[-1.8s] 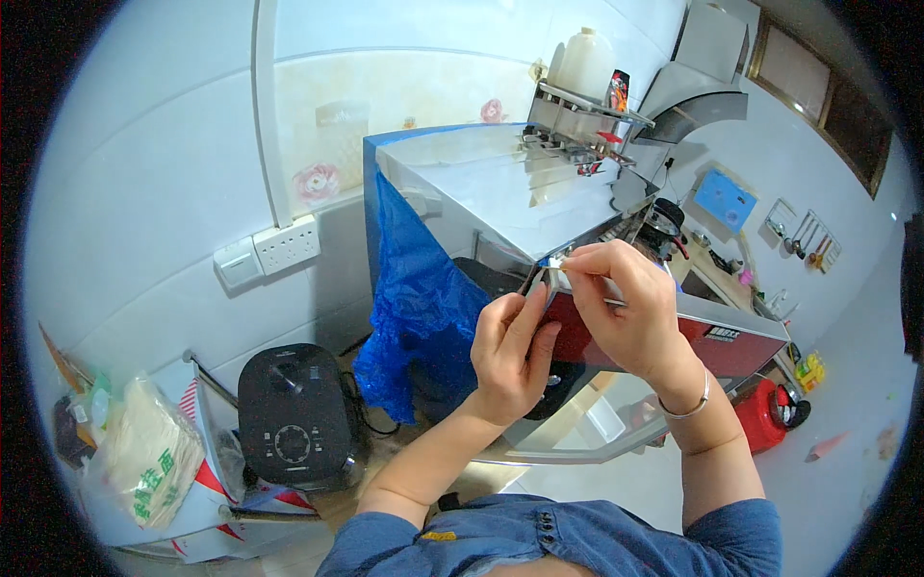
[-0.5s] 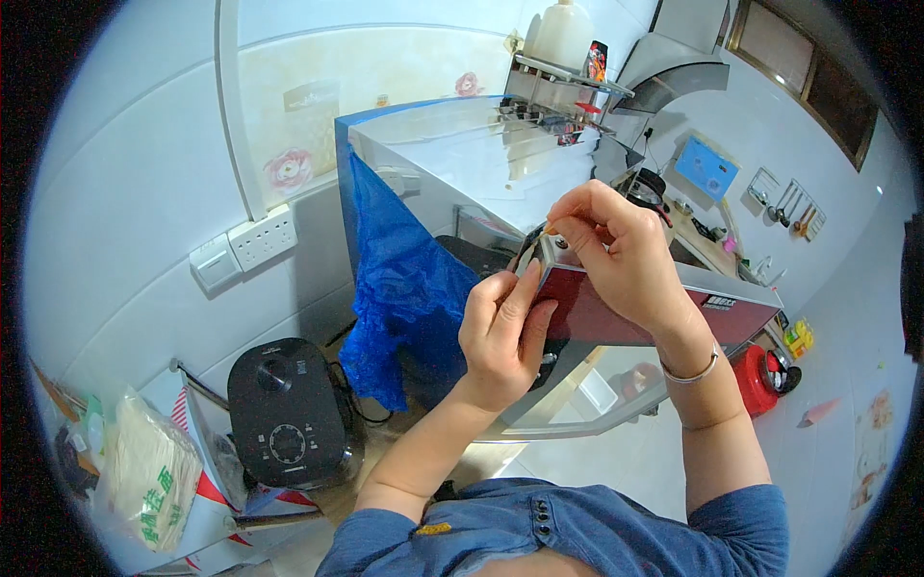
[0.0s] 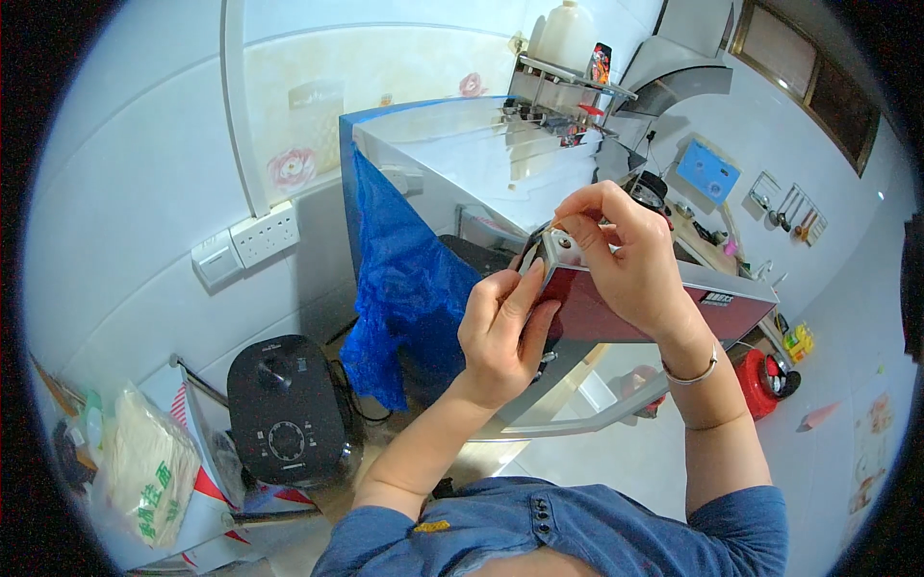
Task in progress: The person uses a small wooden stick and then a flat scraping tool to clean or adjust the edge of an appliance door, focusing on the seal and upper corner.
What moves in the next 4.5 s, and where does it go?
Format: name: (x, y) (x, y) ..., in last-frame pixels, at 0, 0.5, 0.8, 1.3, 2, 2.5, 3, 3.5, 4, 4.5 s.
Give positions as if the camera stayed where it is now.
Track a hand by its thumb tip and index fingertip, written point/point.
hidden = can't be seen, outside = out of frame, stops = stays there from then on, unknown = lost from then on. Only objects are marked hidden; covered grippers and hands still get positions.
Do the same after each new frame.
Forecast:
small wooden stick: (553, 225) (558, 222) (555, 223) (548, 224) (545, 225) (546, 227) (545, 229) (540, 228) (558, 203) (559, 210)
left hand: (551, 303)/(538, 263) (552, 301)/(538, 262) (550, 302)/(539, 264) (551, 300)/(538, 261) (546, 298)/(537, 264) (519, 274)/(519, 262) (516, 262)/(516, 250) (514, 263)/(513, 254) (519, 257)/(520, 243) (518, 257)/(534, 236)
right hand: (569, 219)/(567, 210) (570, 213)/(569, 207) (567, 211)/(566, 202) (560, 207)/(559, 200) (551, 204)/(551, 213) (545, 207)/(544, 216) (547, 215)/(547, 223) (543, 210)/(542, 220) (567, 175)/(565, 188) (567, 180)/(565, 192)

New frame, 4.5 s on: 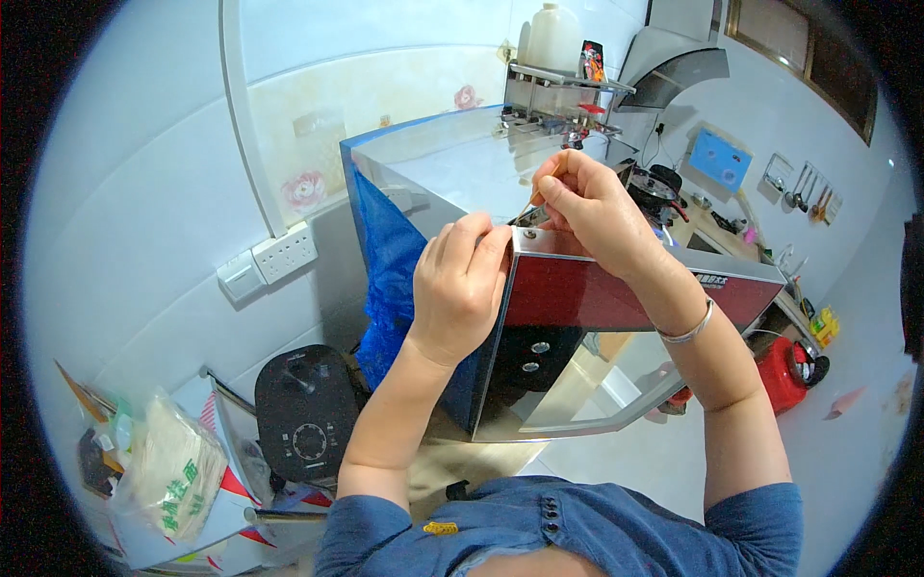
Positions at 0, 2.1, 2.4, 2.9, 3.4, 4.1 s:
small wooden stick: (531, 205) (529, 217) (518, 225) (533, 210) (526, 212) (523, 219)
left hand: (496, 251)/(505, 230) (499, 277)/(502, 259) (499, 271)/(500, 257) (493, 256)/(502, 233) (483, 251)/(495, 234) (502, 259)/(493, 255)
right hand: (534, 176)/(536, 187) (537, 209)/(536, 202) (532, 209)/(530, 206) (541, 197)/(546, 190) (535, 198)/(540, 191) (535, 211)/(535, 206)

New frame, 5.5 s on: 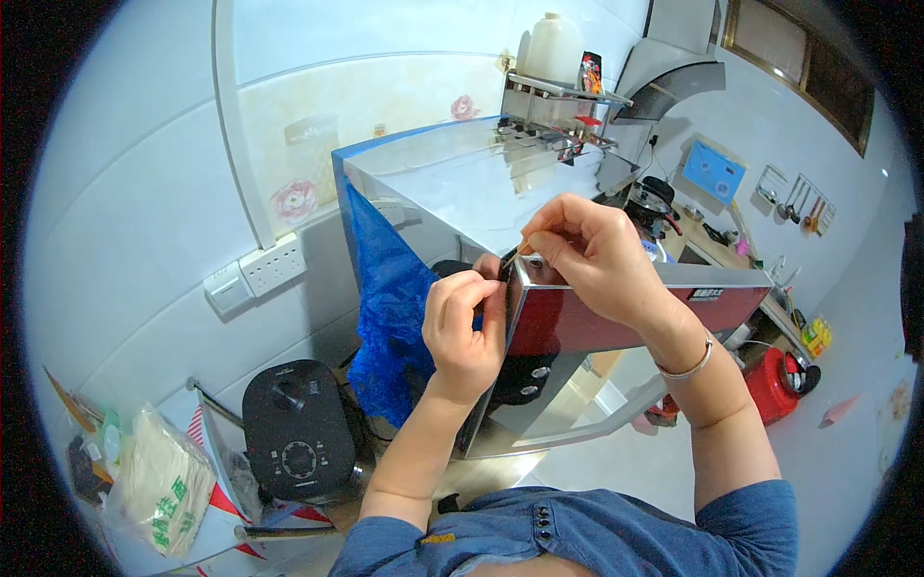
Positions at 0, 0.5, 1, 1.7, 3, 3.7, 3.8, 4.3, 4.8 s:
left hand: (501, 286)/(491, 283) (499, 286)/(491, 284) (501, 284)/(491, 284) (531, 317)/(520, 283) stops
right hand: (535, 235)/(534, 233) (536, 238)/(534, 234) (542, 237)/(541, 233) (544, 267)/(542, 259) (538, 248)/(535, 245) (535, 237)/(533, 236) (536, 237)/(533, 236) (533, 249)/(533, 242) (536, 231)/(536, 227)

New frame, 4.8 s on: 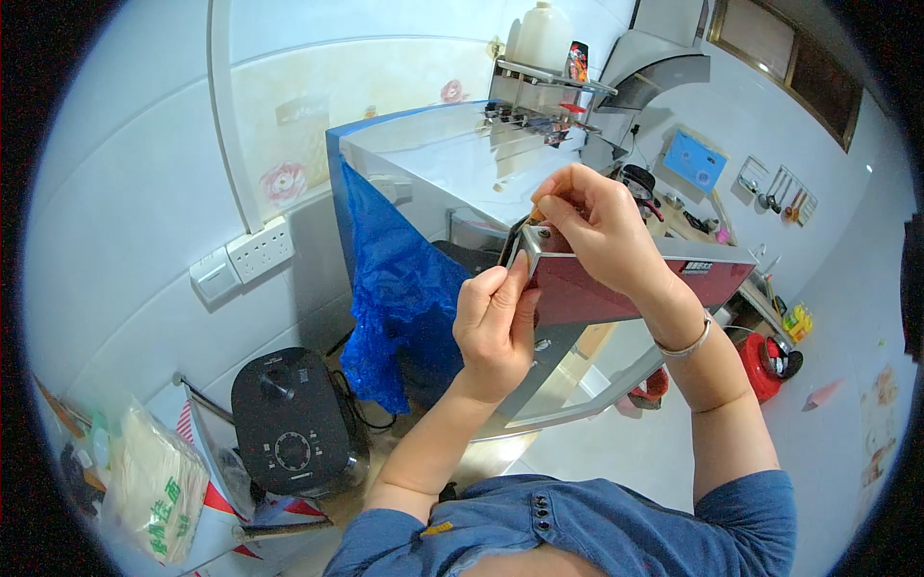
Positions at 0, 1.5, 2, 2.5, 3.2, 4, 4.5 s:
small wooden stick: (533, 216) (529, 213) (521, 217) (557, 221) (555, 232) (554, 261) (542, 255)
left hand: (533, 288)/(525, 254) (533, 288)/(527, 253) (533, 288)/(524, 255) (514, 278)/(514, 255) (511, 251)/(510, 238) (432, 422)/(430, 423) (402, 485)/(400, 493)
right hand: (539, 204)/(538, 201) (540, 205)/(541, 196) (526, 200)/(525, 198) (574, 203)/(569, 200) (575, 219)/(567, 216) (570, 258)/(572, 247) (566, 253)/(563, 241)

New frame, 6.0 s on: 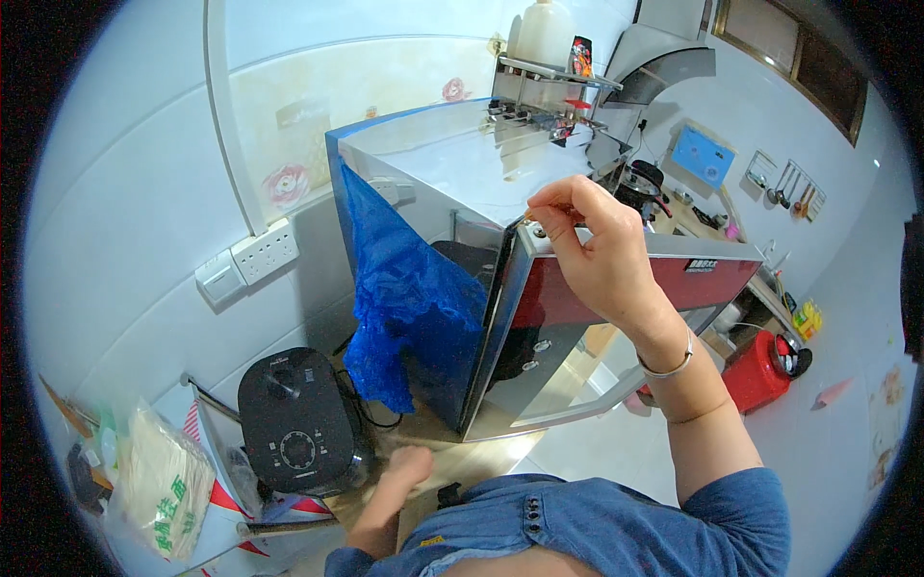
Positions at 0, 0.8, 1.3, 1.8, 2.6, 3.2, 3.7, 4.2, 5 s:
small wooden stick: (524, 215) (519, 222) (520, 221) (519, 226) (558, 230) (553, 239) (554, 240) (553, 240) (542, 228)
left hand: (429, 463)/(430, 468) (505, 255)/(500, 244) (502, 254)/(500, 246) (504, 252)/(504, 247) (504, 263)/(508, 241) (486, 271)/(500, 239) (481, 268)/(497, 240) (483, 262)/(501, 234) (485, 265)/(498, 243)
right hand: (543, 212)/(543, 203) (541, 219)/(541, 215) (537, 220)/(540, 215) (532, 217)/(534, 210) (571, 231)/(579, 222) (571, 242)/(580, 234) (571, 247)/(582, 237) (570, 247)/(582, 237) (557, 234)/(564, 223)

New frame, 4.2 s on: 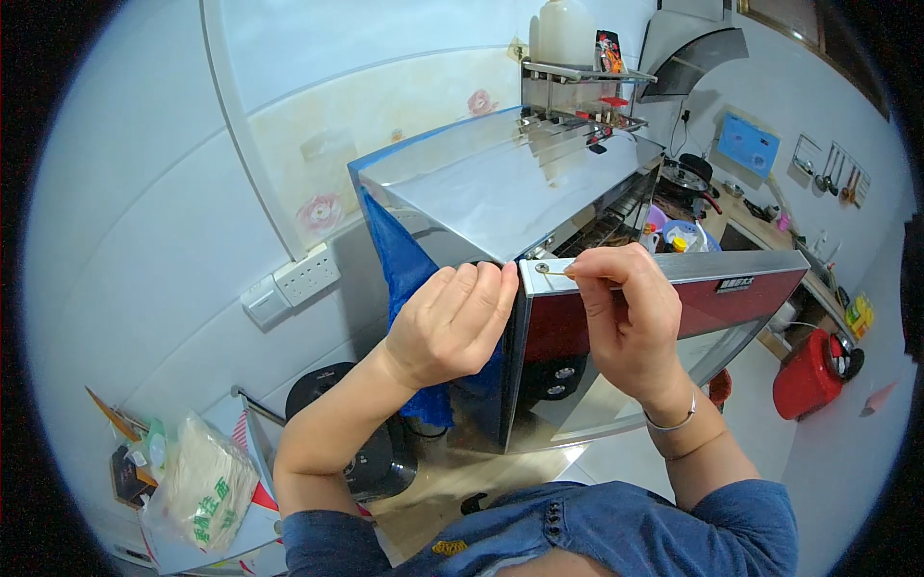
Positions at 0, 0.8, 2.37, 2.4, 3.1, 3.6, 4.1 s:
small wooden stick: (556, 273) (543, 262) (524, 256) (526, 252) (520, 254) (556, 247) (553, 259)
left hand: (492, 295)/(506, 266) (496, 296)/(504, 276) (498, 304)/(502, 283) (499, 304)/(502, 283) (512, 309)/(521, 289) (502, 296)/(516, 263) (495, 299)/(507, 276)
right hand: (576, 278)/(585, 270) (561, 266)/(565, 255) (541, 252)/(539, 244) (543, 251)/(541, 242) (535, 249)/(534, 241) (568, 244)/(571, 233) (567, 263)/(573, 253)

